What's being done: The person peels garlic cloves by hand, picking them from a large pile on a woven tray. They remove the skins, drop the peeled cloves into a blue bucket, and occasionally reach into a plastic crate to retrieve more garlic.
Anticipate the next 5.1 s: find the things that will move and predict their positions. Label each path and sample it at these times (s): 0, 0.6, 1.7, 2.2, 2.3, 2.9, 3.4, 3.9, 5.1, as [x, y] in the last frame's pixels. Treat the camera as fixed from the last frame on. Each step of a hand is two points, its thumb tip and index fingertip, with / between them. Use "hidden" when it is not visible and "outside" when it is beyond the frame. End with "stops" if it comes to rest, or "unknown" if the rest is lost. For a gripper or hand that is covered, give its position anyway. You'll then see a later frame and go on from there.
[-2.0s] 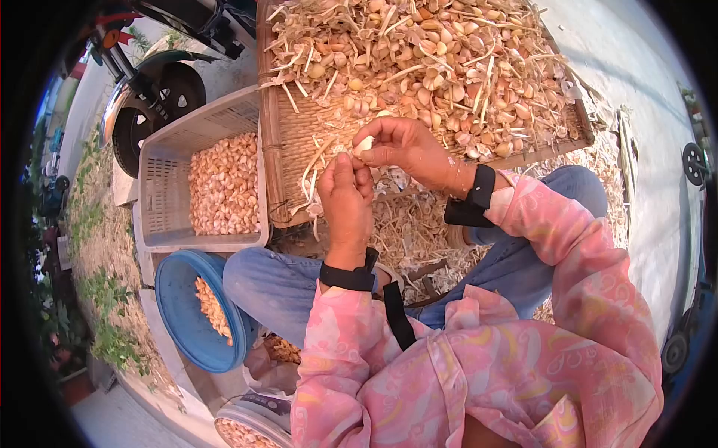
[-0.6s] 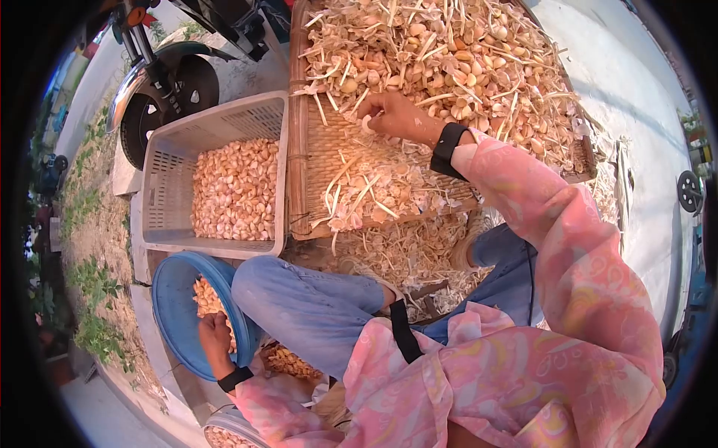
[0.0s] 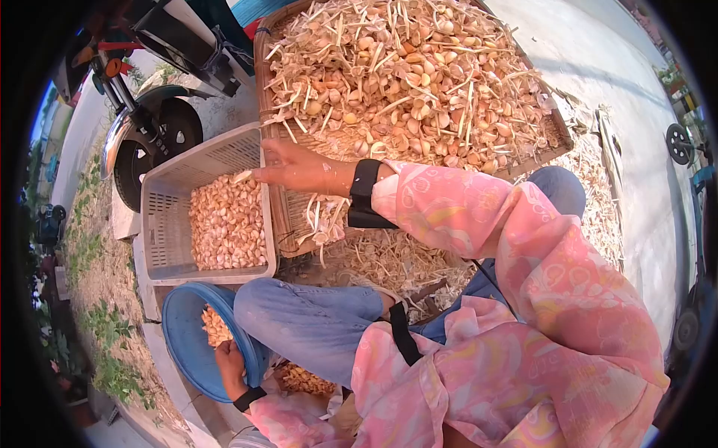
pink and white garlic clove: hidden hidden hidden hidden hidden hidden [357, 156] [365, 170] [214, 358]
left hand: [233, 338]/[239, 346] [327, 187]/[326, 184] [352, 176]/[362, 173] [362, 191]/[378, 189] [363, 191]/[379, 188] [366, 155]/[372, 138] [346, 151]/[350, 144] [350, 177]/[351, 168] [306, 384]/[308, 381]
right hand: [268, 174]/[267, 157] [356, 153]/[353, 144] [368, 183]/[357, 173] [370, 187]/[353, 176] [371, 181]/[356, 176] [371, 217]/[365, 214] [369, 155]/[360, 137] [370, 170]/[356, 172] outside

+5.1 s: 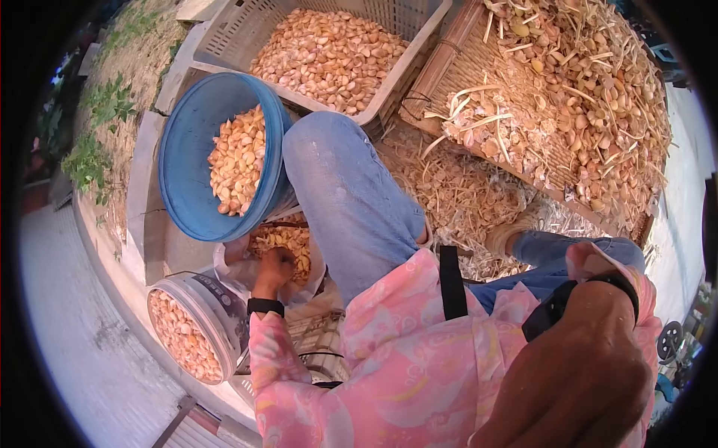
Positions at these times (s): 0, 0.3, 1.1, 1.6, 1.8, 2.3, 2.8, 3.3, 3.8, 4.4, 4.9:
pink and white garlic clove: [342, 161] [177, 228] hidden hidden hidden hidden hidden hidden hidden hidden hidden
papery garlic clove: hidden hidden hidden [536, 104] [541, 108] [574, 132] [571, 141] hidden hidden hidden hidden
yellowish garlic clove: hidden hidden hidden hidden hidden hidden hidden [546, 96] [650, 199] [404, 124] [236, 129]
left hand: [289, 262]/[293, 260] [289, 259]/[287, 248] [547, 104]/[546, 97] [528, 98]/[531, 80] [534, 111]/[540, 103] [578, 141]/[574, 127] [548, 72]/[558, 63] [547, 91]/[543, 85] [648, 203]/[653, 178] unknown
right hand: outside [278, 276]/[205, 190] [518, 176]/[514, 167] [539, 169]/[535, 164] [540, 163]/[538, 157] [585, 119]/[568, 130] [578, 121]/[561, 122] [573, 116]/[563, 117] [569, 117]/[558, 124] [416, 95]/[405, 73] [569, 117]/[576, 99]

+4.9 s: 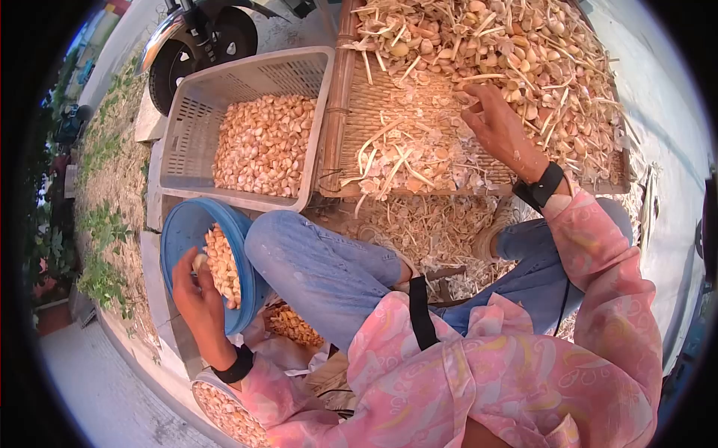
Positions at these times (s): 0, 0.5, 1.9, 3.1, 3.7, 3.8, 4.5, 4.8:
left hand: [202, 267]/[195, 254] [438, 89]/[444, 75] [414, 125]/[430, 125] [425, 134]/[420, 151] [355, 115]/[377, 140] [265, 116]/[270, 129] [431, 121]/[427, 114] [433, 131]/[431, 122]
right hand: [471, 114]/[471, 90] [483, 112]/[475, 99] [451, 138]/[445, 124] [443, 167]/[447, 158] [441, 160]/[450, 162] [446, 181]/[461, 181] [450, 176]/[458, 175] [447, 175]/[457, 173]

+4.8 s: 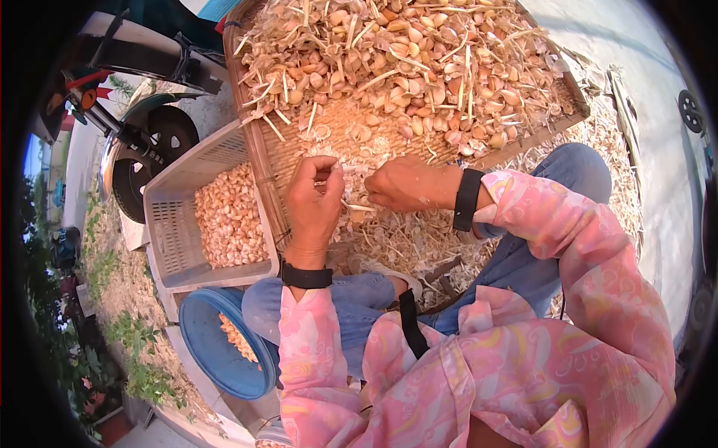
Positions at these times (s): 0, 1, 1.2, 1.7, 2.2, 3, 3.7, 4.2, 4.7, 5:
cream garlic clove: hidden hidden hidden hidden [351, 150] [338, 162] [340, 158] [354, 191] hidden hidden
left hand: [337, 170]/[332, 163] [353, 132]/[348, 105] [286, 173]/[277, 152] [362, 147]/[359, 142] [337, 143]/[337, 142] [324, 158]/[326, 158] [321, 156]/[328, 153] [315, 178]/[345, 159] [236, 176]/[234, 167] [372, 103]/[364, 83]
right hand: [376, 198]/[387, 190] [379, 192]/[389, 187] [371, 188]/[381, 181] [380, 153]/[380, 144] [360, 156]/[362, 144] [351, 149]/[355, 139] [357, 146]/[361, 143] [343, 145]/[339, 136] [370, 193]/[371, 191] [367, 183]/[367, 182]

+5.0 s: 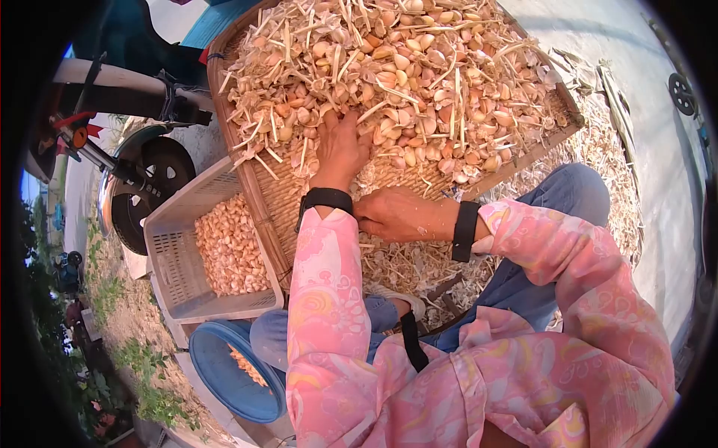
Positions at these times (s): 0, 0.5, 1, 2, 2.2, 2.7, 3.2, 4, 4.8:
pale yellow garlic clove: hidden hidden [333, 195] [295, 236] [325, 232] [351, 250] hidden hidden hidden
left hand: [362, 136]/[353, 115] [325, 194]/[319, 177] [322, 193]/[326, 184] [298, 236]/[280, 217] [308, 228]/[316, 216] [346, 254]/[347, 240] [224, 343]/[220, 336] [312, 208]/[316, 198] [314, 206]/[320, 201]
right hand: [363, 223]/[363, 220] [375, 205]/[376, 201] [358, 196]/[358, 190] [322, 174]/[314, 164] [315, 221]/[311, 205] [339, 237]/[353, 224] [323, 183]/[314, 173] [339, 192]/[334, 186] [322, 203]/[322, 189]

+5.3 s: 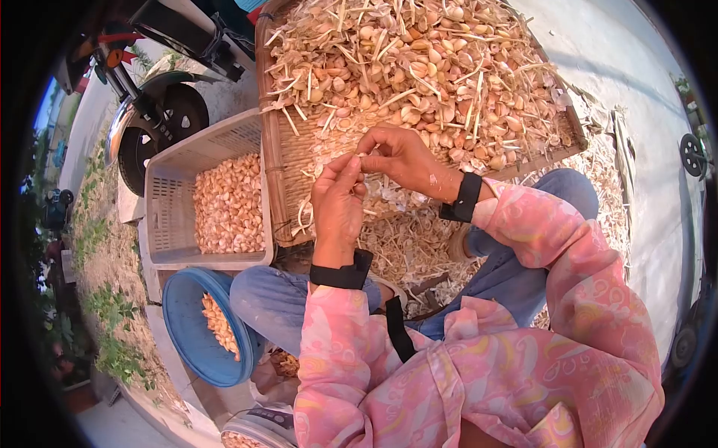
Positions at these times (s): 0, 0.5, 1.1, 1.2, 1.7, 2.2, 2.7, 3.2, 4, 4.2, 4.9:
slim pale garlic clove: hidden hidden [348, 194] [352, 191] [357, 189] [350, 192] [363, 200] [250, 208] hidden hidden hidden
left hand: [354, 159]/[353, 155] [341, 169]/[348, 164] [335, 176]/[342, 168] [338, 178]/[347, 170] [337, 176]/[355, 166] [324, 175]/[349, 162] [355, 175]/[360, 169] [243, 186]/[245, 180] [382, 108]/[378, 98] [386, 111]/[383, 98] [333, 163]/[333, 157]
right hand: [361, 162]/[364, 156] [360, 147]/[356, 144] [355, 177]/[352, 169] [357, 169]/[355, 163] [363, 160]/[364, 167] [363, 183]/[358, 170] [363, 167]/[365, 165] [371, 179]/[365, 175] [382, 213]/[387, 207] [385, 210]/[389, 204] [373, 193]/[379, 190]

